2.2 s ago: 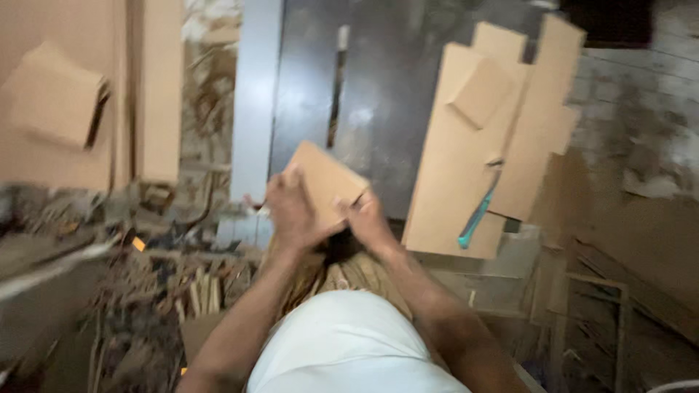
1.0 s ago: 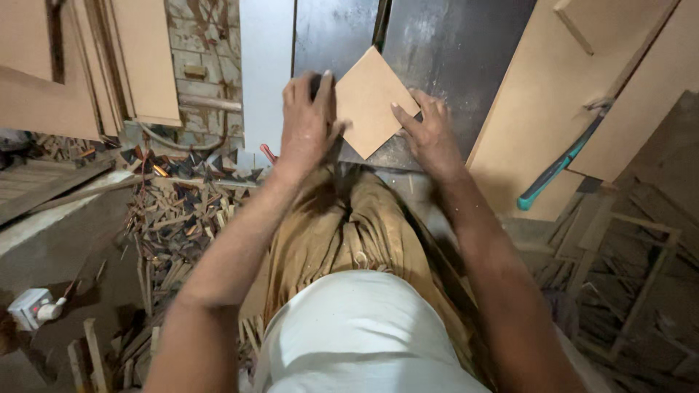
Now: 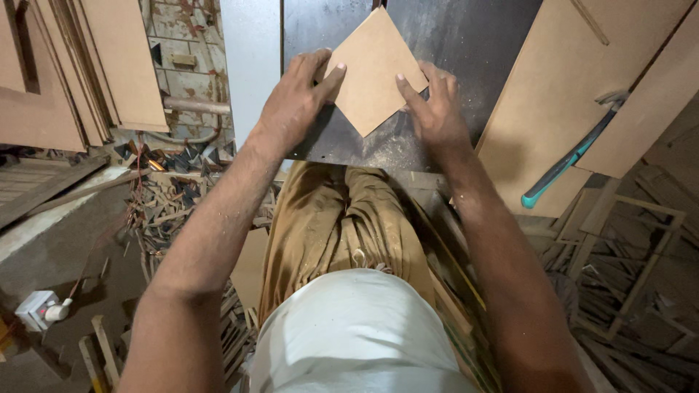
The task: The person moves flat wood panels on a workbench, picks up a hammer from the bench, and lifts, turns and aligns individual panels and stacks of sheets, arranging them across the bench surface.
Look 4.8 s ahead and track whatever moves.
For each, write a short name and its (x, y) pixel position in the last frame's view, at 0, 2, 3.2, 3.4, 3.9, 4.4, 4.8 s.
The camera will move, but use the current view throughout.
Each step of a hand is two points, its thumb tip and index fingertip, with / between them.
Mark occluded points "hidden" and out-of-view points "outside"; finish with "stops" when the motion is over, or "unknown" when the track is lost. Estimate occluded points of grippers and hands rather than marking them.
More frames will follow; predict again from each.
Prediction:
stack of square wood panels: (374, 72) outside stops
stack of square wood panels: (10, 46) (10, 46) outside (234, 54) (357, 117) (365, 101) (363, 92)
right hand: (408, 104)/(396, 76) outside (410, 116)/(418, 79) (363, 110)/(386, 56) (374, 124)/(380, 94) (389, 140)/(390, 104) (396, 128)/(386, 102)

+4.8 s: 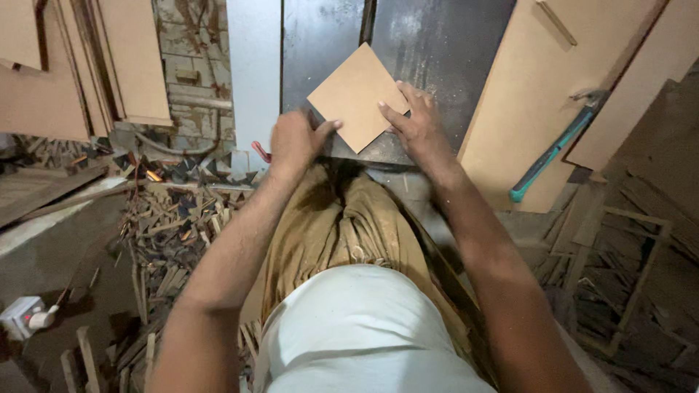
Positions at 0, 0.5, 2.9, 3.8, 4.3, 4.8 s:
stack of square wood panels: (358, 98) (362, 89) outside outside outside outside
stack of square wood panels: (17, 33) (17, 33) (17, 33) (17, 33) (17, 33) outside
left hand: (338, 125)/(320, 118) (314, 106)/(327, 86) outside outside outside (21, 16)/outside
right hand: (389, 132)/(380, 106) (405, 118)/(381, 98) outside outside outside outside

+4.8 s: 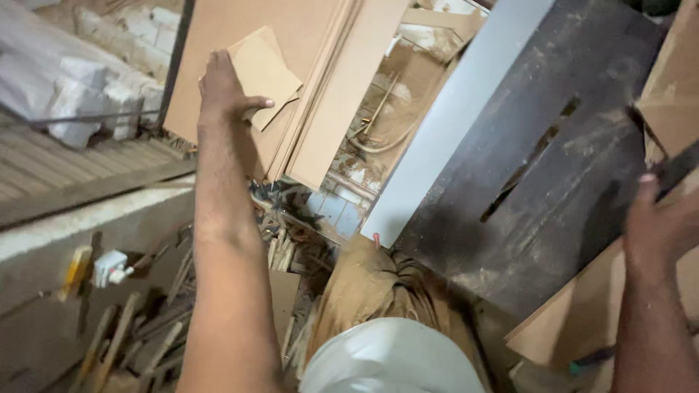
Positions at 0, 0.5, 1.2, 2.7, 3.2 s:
stack of square wood panels: (262, 76) (253, 98) (482, 268) (477, 241) (481, 230)
left hand: (273, 104)/(219, 44) (259, 108)/(244, 84) (466, 276)/(469, 258) (448, 256)/(471, 248) (454, 240)/(476, 234)
right hand: (648, 186)/(695, 175) (579, 274)/(607, 267) (493, 286)/(512, 272) (507, 277)/(502, 260) (514, 264)/(508, 247)

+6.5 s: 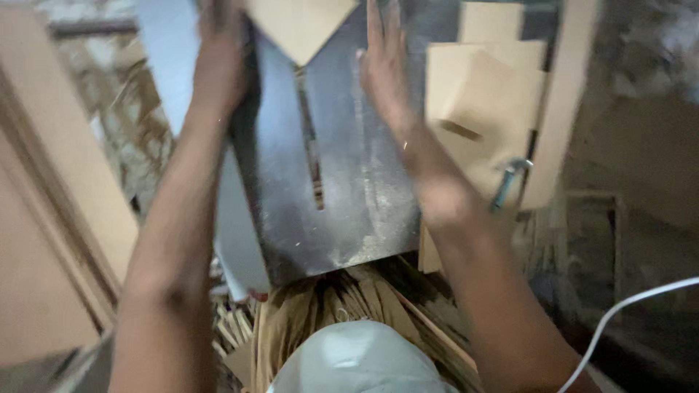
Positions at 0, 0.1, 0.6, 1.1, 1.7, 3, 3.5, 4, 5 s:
stack of square wood panels: (481, 96) (481, 96) (500, 105) (483, 248) (468, 264) hidden hidden hidden hidden
teal-handled claw hammer: (505, 186) (505, 186) (505, 186) (505, 186) (505, 186) (505, 186) (508, 206) (509, 260) (509, 260)
large slit wood panel: (475, 147) (475, 147) (475, 147) (475, 147) (475, 147) (454, 158) (425, 187) (339, 223) (431, 143)
long narrow wood offcut: (562, 98) (562, 98) (562, 98) (562, 98) (562, 98) (562, 98) (562, 98) (551, 84) (520, 277)
right hand: (356, 39)/outside (398, 66)/(457, 19) (460, 129)/(527, 106) (475, 270)/(500, 230) (474, 262)/(492, 251) (537, 241)/(552, 232) (525, 229)/(531, 212) (539, 207)/(563, 187) (491, 325)/(505, 300)

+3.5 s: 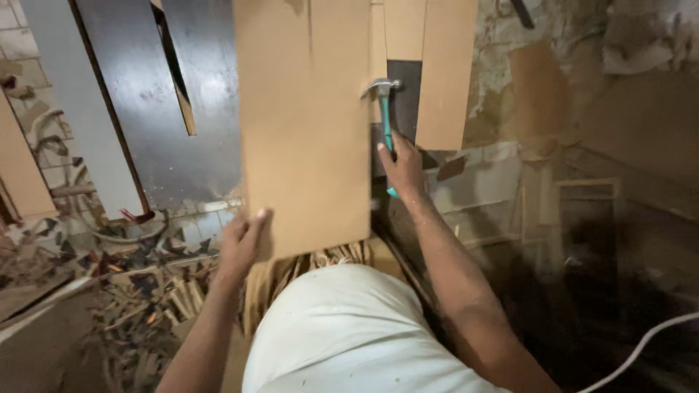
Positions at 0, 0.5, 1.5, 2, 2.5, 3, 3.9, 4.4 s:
teal-handled claw hammer: (387, 135) (383, 178) stops
large slit wood panel: (306, 120) (200, 145) (242, 43) (249, 96) (254, 110) (249, 199) (232, 177) (216, 136)
long narrow wood offcut: (446, 71) (425, 22) (399, 67) stops
left hand: (263, 212)/(266, 211) (163, 279)/(167, 272) (97, 242)/(78, 224) (84, 212)/(51, 192) (159, 237)/(152, 224) (189, 274)/(187, 263) (164, 254)/(157, 240) (163, 242)/(162, 215)
right hand: (380, 144)/(394, 131) (403, 126)/(423, 101) (244, 188)/(261, 162) (242, 184)/(266, 156) (263, 227)/(277, 207) (271, 267)/(280, 248) (245, 249)/(266, 213) (218, 185)/(240, 146)

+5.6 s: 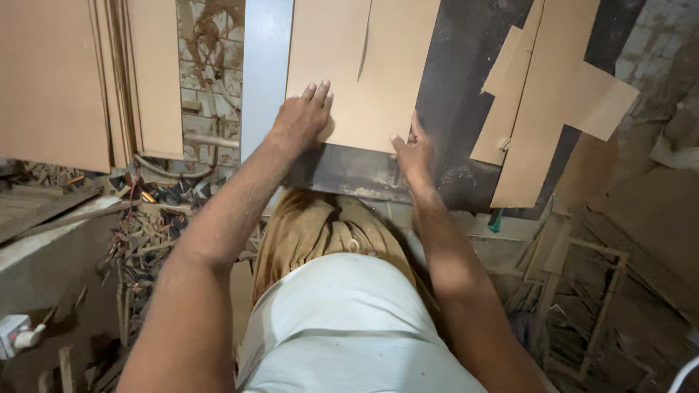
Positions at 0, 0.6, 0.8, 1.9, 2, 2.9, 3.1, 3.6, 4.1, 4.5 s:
large slit wood panel: (360, 60) (366, 14) (366, 7) hidden hidden hidden hidden hidden hidden hidden
rectangular wood strip: hidden hidden hidden (477, 190) (463, 178) (409, 205) (409, 205) (409, 205) (452, 186) (483, 254)
rectangular wood strip: hidden hidden hidden (592, 245) (586, 246) (307, 204) (305, 200) (323, 171) (312, 160) (424, 151)
left hand: (322, 114)/(334, 84) (321, 78)/(342, 12) (344, 29)/outside (405, 236)/(434, 225) (412, 233)/(432, 220) (290, 242)/(284, 204) (284, 240)/(275, 201) (298, 221)/(285, 184) (301, 201)/(290, 170) (405, 159)/(383, 123)
right hand: (389, 129)/(413, 100) (401, 57)/(429, 28) (403, 46)/(433, 15) (546, 334)/(555, 315) (538, 335)/(547, 315) (312, 281)/(337, 244) (305, 280)/(332, 244) (384, 236)/(410, 222) (417, 224)/(418, 219) (420, 255)/(423, 246)

